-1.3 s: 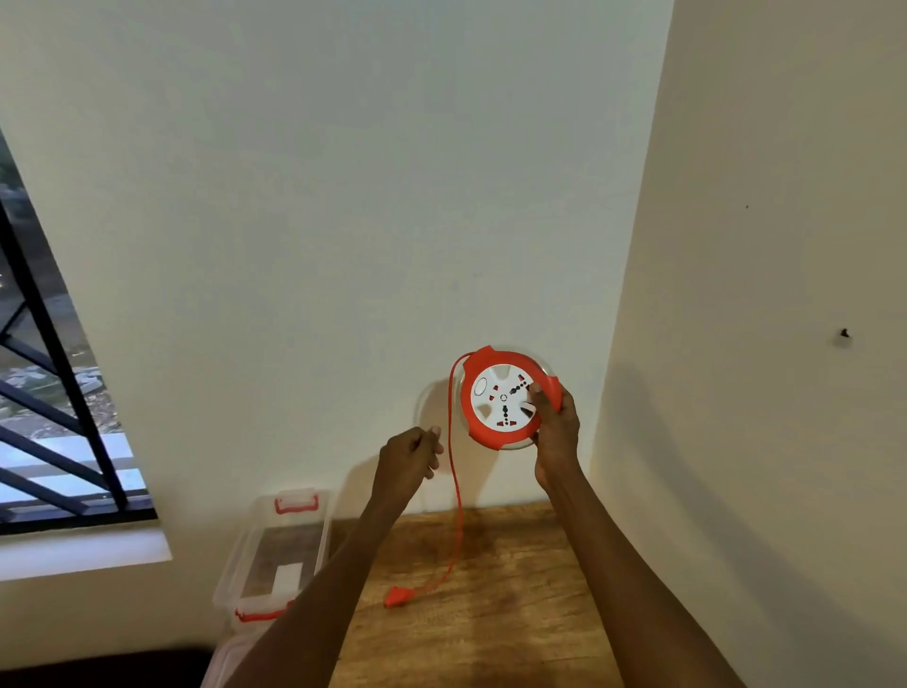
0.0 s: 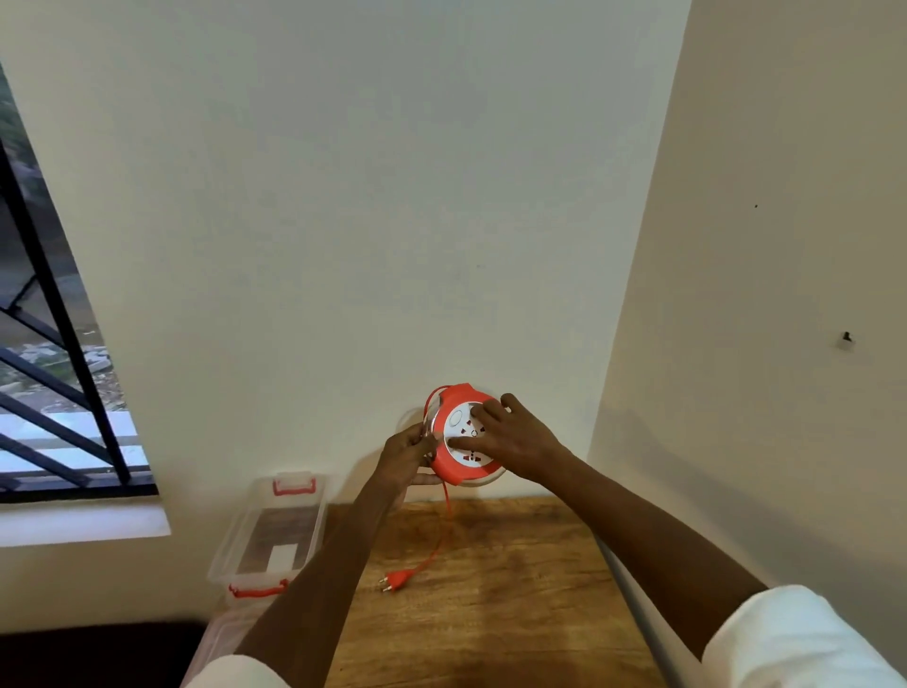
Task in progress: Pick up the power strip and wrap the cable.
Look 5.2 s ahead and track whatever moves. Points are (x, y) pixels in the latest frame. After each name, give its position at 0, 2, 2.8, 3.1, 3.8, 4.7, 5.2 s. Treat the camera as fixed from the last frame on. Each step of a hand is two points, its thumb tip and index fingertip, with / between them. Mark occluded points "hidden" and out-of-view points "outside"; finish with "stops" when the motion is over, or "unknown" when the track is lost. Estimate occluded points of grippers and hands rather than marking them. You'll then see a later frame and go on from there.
red and white round power strip reel: (469, 434) (477, 478) (481, 481) (481, 483) (480, 471) (476, 472) (455, 490)
left hand: (442, 431)/(439, 425) (457, 474)/(451, 467) (462, 486)/(459, 486) (451, 467)/(465, 470) (455, 437)/(454, 439) (452, 450)/(448, 450) (437, 453)/(436, 462)
right hand: (503, 469)/(459, 437) (475, 517)/(467, 470) (494, 496)/(464, 471) (497, 499)/(475, 477) (512, 498)/(466, 472) (478, 453)/(487, 461) (491, 509)/(451, 492)

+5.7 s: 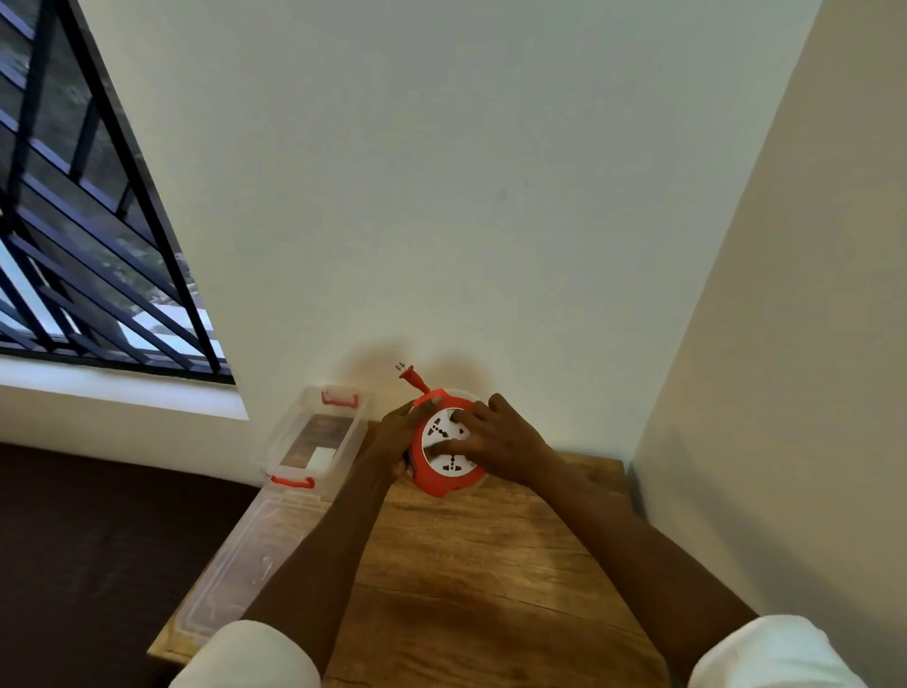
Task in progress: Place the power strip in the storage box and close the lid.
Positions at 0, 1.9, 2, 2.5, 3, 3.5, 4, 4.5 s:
red and white round power strip reel: (449, 443) (401, 417) (413, 422) (473, 478) (474, 492) stops
clear plastic storage box with red handles: (317, 441) (369, 446) (396, 452) (460, 487) stops
clear plastic box lid: (247, 563) (247, 563) (247, 563) (247, 563) (247, 563) (247, 563) (260, 570) (311, 518)
left hand: (435, 399)/(438, 405) (326, 448)/(323, 444) (351, 443)/(351, 441) (409, 449)/(414, 447) (412, 471)/(404, 456) (355, 513)/(348, 505) (277, 622)/(273, 620) (260, 585)/(261, 574)
right hand: (472, 475)/(433, 439) (424, 403)/(430, 403) (435, 402)/(441, 400) (478, 446)/(480, 434) (481, 458)/(483, 453) (493, 465)/(490, 444) (406, 552)/(394, 551) (383, 537)/(393, 496)

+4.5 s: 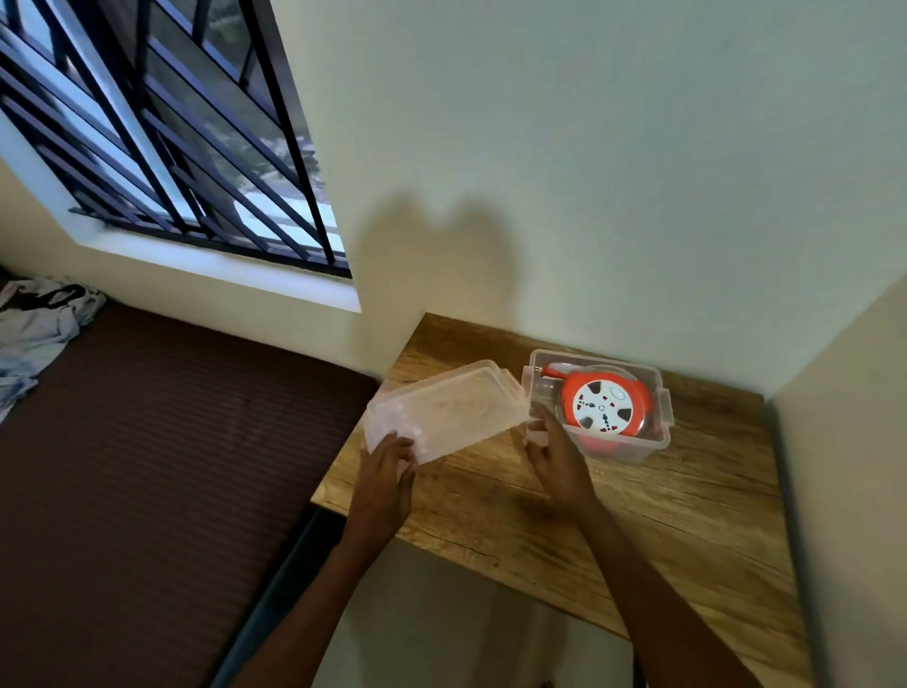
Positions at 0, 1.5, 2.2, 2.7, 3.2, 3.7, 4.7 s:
red and white round power strip reel: (604, 406) (604, 406) (604, 406) (604, 406) (584, 409) (499, 392) (436, 326)
clear plastic storage box with red handles: (597, 407) (597, 407) (595, 408) (594, 407) (573, 413) (489, 404) (428, 334)
clear plastic box lid: (446, 413) (603, 387) (589, 397) (589, 396) (564, 408) (482, 402) (434, 336)
left hand: (413, 466)/(413, 457) (542, 378)/(558, 374) (528, 377)/(523, 373) (528, 375)/(535, 380) (501, 408)/(510, 413) (478, 447)/(441, 415) (423, 375)/(408, 354)
right hand: (521, 441)/(531, 404) (695, 397)/(682, 419) (676, 404)/(662, 407) (670, 393)/(659, 402) (622, 418)/(635, 400) (535, 378)/(540, 367) (466, 312)/(478, 293)

